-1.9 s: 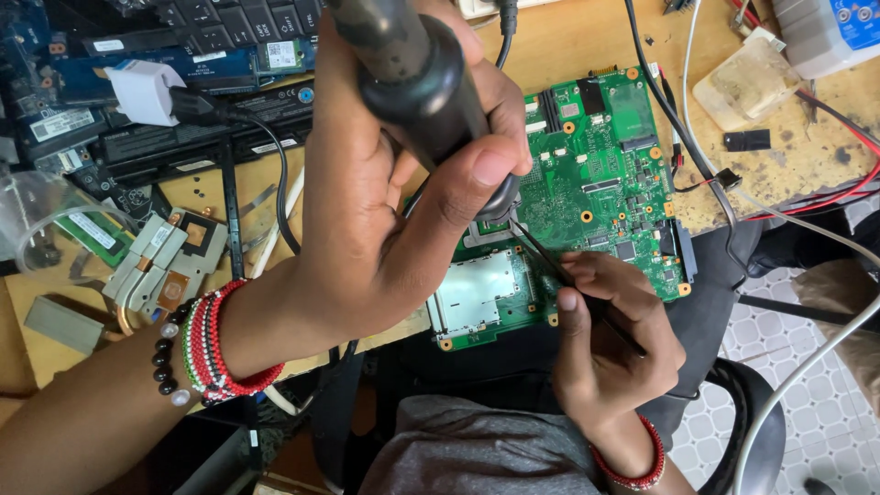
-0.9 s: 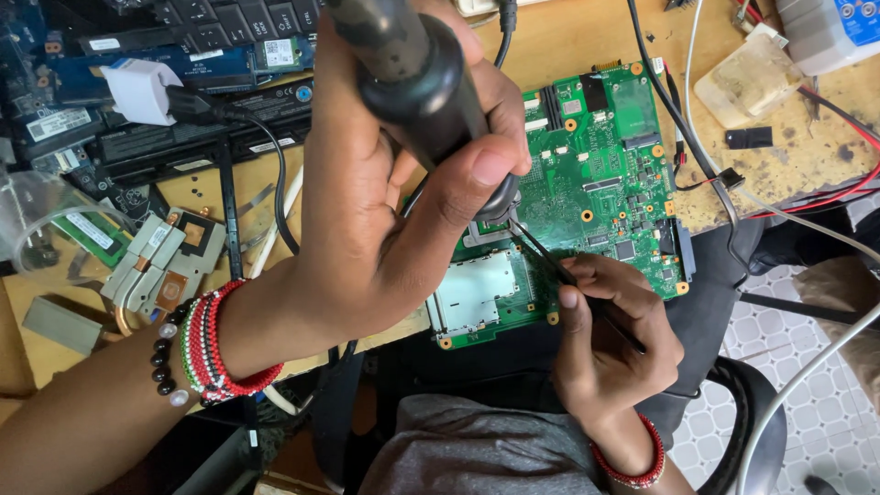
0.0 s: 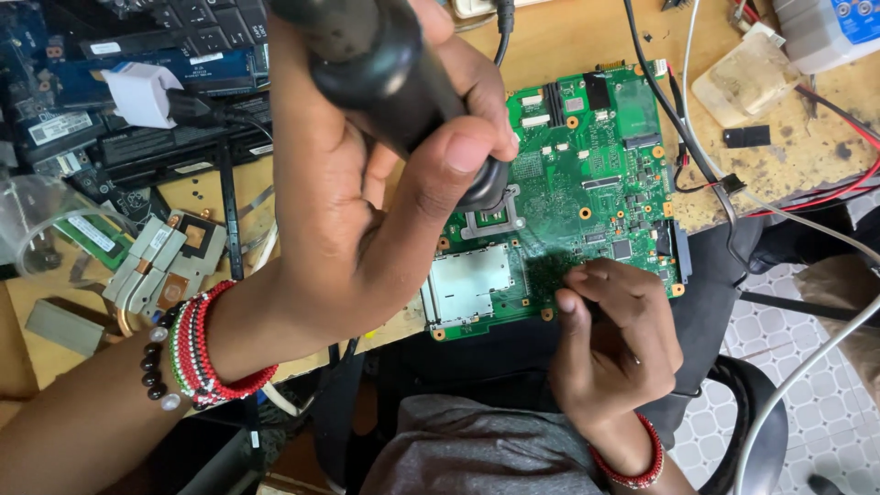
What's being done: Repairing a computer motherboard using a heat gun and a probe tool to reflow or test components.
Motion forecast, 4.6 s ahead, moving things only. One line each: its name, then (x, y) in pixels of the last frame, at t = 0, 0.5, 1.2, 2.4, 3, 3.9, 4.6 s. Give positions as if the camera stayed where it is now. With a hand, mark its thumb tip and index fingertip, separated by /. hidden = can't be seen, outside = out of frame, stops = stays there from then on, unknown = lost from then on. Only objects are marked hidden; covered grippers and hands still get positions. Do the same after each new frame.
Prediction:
black heat gun: (395, 94) (402, 94) (412, 100) (418, 110) (410, 107) (403, 106) (383, 94)
black tweezers: (575, 285) (549, 281) (578, 278) (530, 296) (522, 297) (508, 294) (515, 297)
left hand: (469, 137)/(428, 43) (470, 143)/(439, 47) (483, 153)/(454, 54) (478, 149)/(454, 68) (471, 143)/(441, 62) (464, 141)/(435, 60) (448, 128)/(423, 47)
right hand: (570, 294)/(576, 281) (548, 277)/(551, 268) (584, 274)/(576, 268) (535, 330)/(527, 313) (527, 325)/(515, 316) (522, 317)/(500, 305) (521, 323)/(509, 311)

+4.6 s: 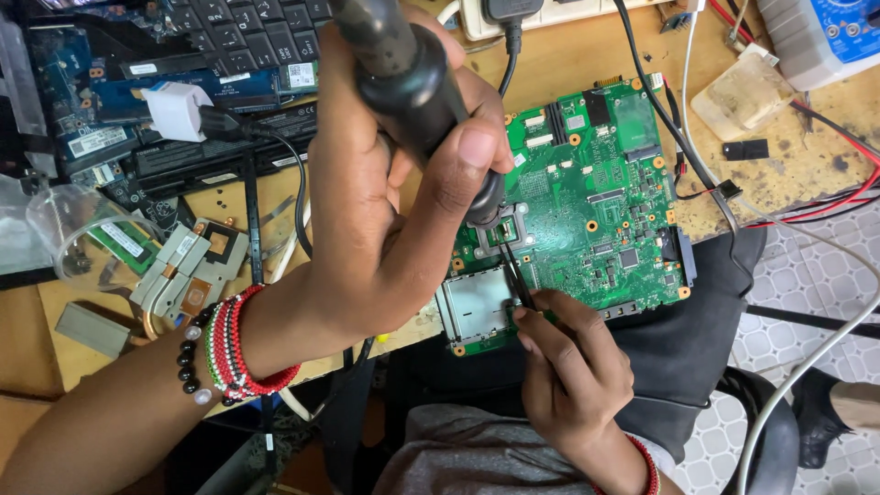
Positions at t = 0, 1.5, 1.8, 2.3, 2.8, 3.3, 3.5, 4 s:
black heat gun: (419, 104) (423, 111) (424, 110) (437, 115) (431, 111) (428, 106) stops
left hand: (477, 133)/(453, 65) (477, 137)/(454, 79) (476, 139)/(453, 80) (490, 146)/(465, 84) (486, 136)/(465, 79) (480, 131)/(455, 85) (479, 125)/(455, 80) (477, 133)/(455, 78)
right hand: (533, 326)/(520, 315) (538, 341)/(530, 322) (550, 331)/(541, 318) (548, 328)/(536, 320) (546, 322)/(531, 317) (544, 325)/(532, 320) (544, 326)/(530, 318) (528, 328)/(512, 318)

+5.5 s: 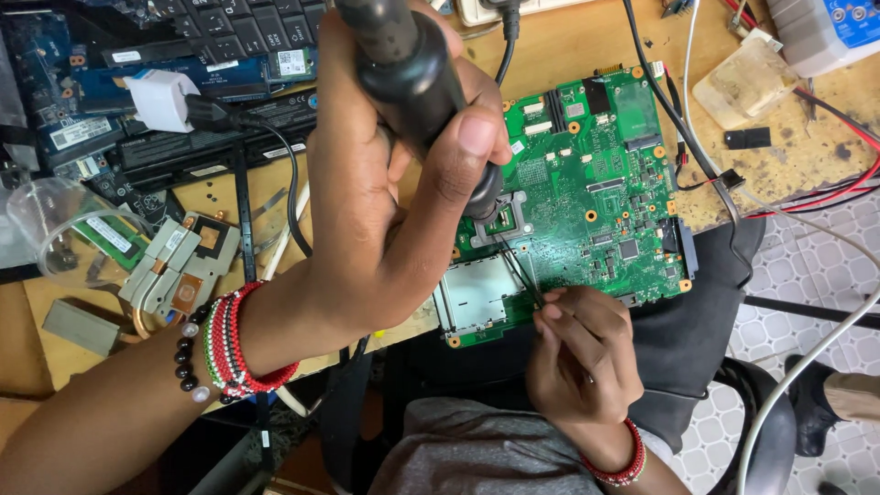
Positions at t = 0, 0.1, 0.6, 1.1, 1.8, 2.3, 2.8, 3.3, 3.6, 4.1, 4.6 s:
right hand: (546, 317)/(553, 314) (548, 314)/(556, 312) (557, 312)/(561, 308) (553, 309)/(559, 305) (561, 308)/(561, 305) (548, 315)/(546, 318) (538, 297)/(547, 310) (529, 282)/(532, 296) (531, 283)/(540, 289) (529, 302)/(537, 296) (525, 290)/(538, 295)

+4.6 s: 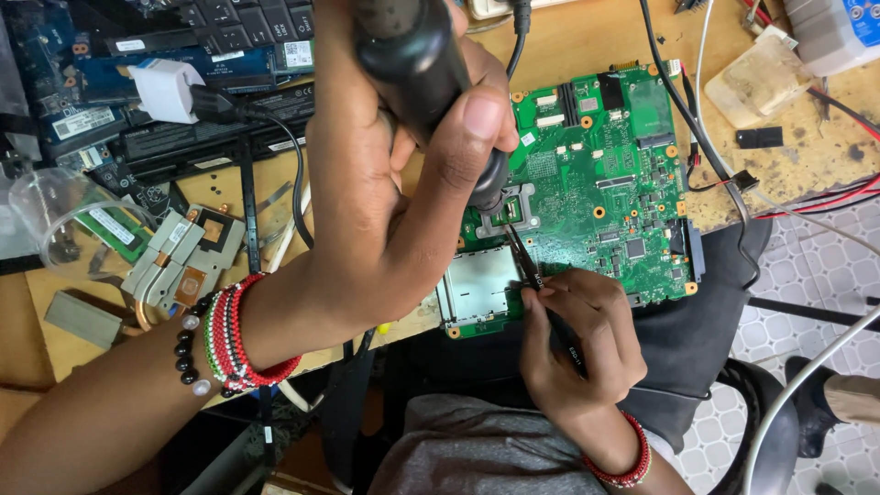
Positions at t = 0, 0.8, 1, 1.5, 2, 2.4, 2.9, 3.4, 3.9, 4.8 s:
black heat gun: (421, 76) (424, 85) (421, 81) (411, 74) (422, 86) (432, 81) (424, 75) (432, 85) (437, 96) (422, 104)
black tweezers: (540, 292) (527, 295) (525, 295) (526, 299) (571, 295) (559, 285) (548, 275) (530, 267) (546, 263) (543, 247)
left hand: (479, 107)/(452, 37) (482, 105)/(456, 56) (479, 105)/(453, 39) (471, 106)/(449, 40) (486, 123)/(456, 46) (501, 118)/(466, 44) (493, 107)/(455, 38) (498, 115)/(464, 38) (500, 120)/(464, 41) (486, 135)/(458, 53)
right hand: (532, 289)/(545, 294) (518, 292)/(536, 316) (515, 292)/(533, 316) (516, 303)/(533, 314) (565, 297)/(580, 303) (553, 282)/(568, 291) (537, 275)/(545, 268) (518, 285)/(522, 271) (539, 277)/(540, 271) (548, 270)/(547, 251)

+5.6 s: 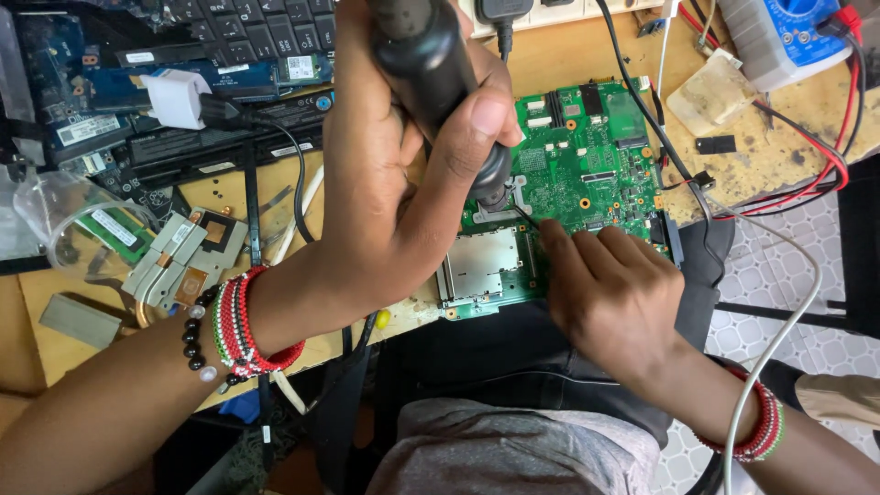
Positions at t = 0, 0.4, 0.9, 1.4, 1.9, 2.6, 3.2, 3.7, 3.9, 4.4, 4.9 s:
black heat gun: (432, 77) (440, 80) (448, 81) (453, 86) (436, 73) (437, 83) (431, 77) (435, 79) (438, 78) (442, 78) (452, 86)
black tweezers: (542, 231) (549, 231) (557, 228) (576, 241) (561, 243) (545, 235) (541, 230) (554, 224) (557, 224) (563, 223) (593, 254)
left hand: (488, 99)/(462, 47) (494, 100)/(471, 54) (504, 102)/(476, 53) (506, 107)/(476, 50) (492, 92)/(462, 38) (492, 101)/(469, 47) (483, 94)/(458, 44) (490, 97)/(458, 48) (494, 96)/(463, 44) (498, 95)/(467, 43) (505, 108)/(474, 47)
right hand: (553, 240)/(543, 226) (561, 240)/(552, 229) (565, 229)/(551, 230) (578, 251)/(574, 231) (570, 266)/(570, 239) (545, 250)/(555, 233) (569, 256)/(549, 233) (562, 232)/(553, 224) (564, 225)/(549, 230) (569, 225)/(554, 221) (591, 260)/(584, 241)

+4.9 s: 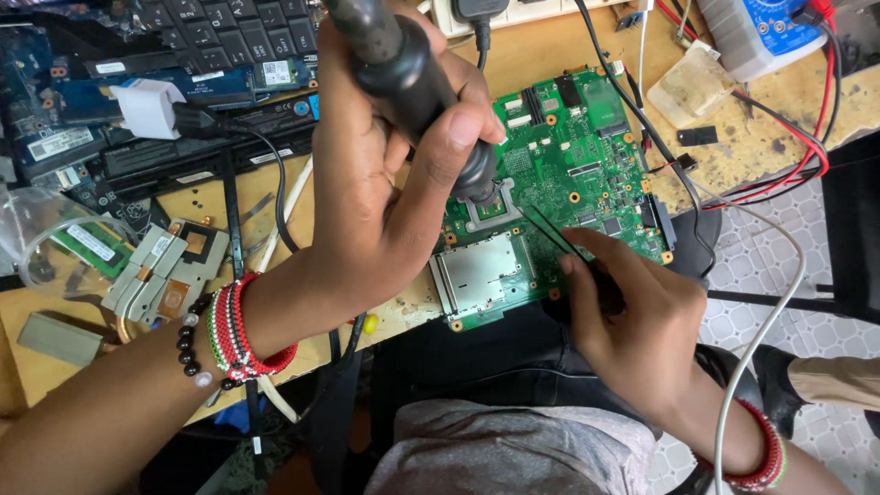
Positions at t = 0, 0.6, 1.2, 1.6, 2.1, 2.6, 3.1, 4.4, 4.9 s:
black tweezers: (575, 252) (536, 257) (538, 262) (539, 270) (539, 259) (538, 259) (531, 261) (564, 221) (560, 207)
right hand: (572, 258)/(566, 240) (544, 273)/(538, 253) (543, 270)/(535, 252) (536, 276)/(542, 251) (538, 264)/(540, 255) (538, 265)/(538, 261) (529, 265)/(533, 259) (565, 227)/(562, 210) (563, 215)/(559, 196)

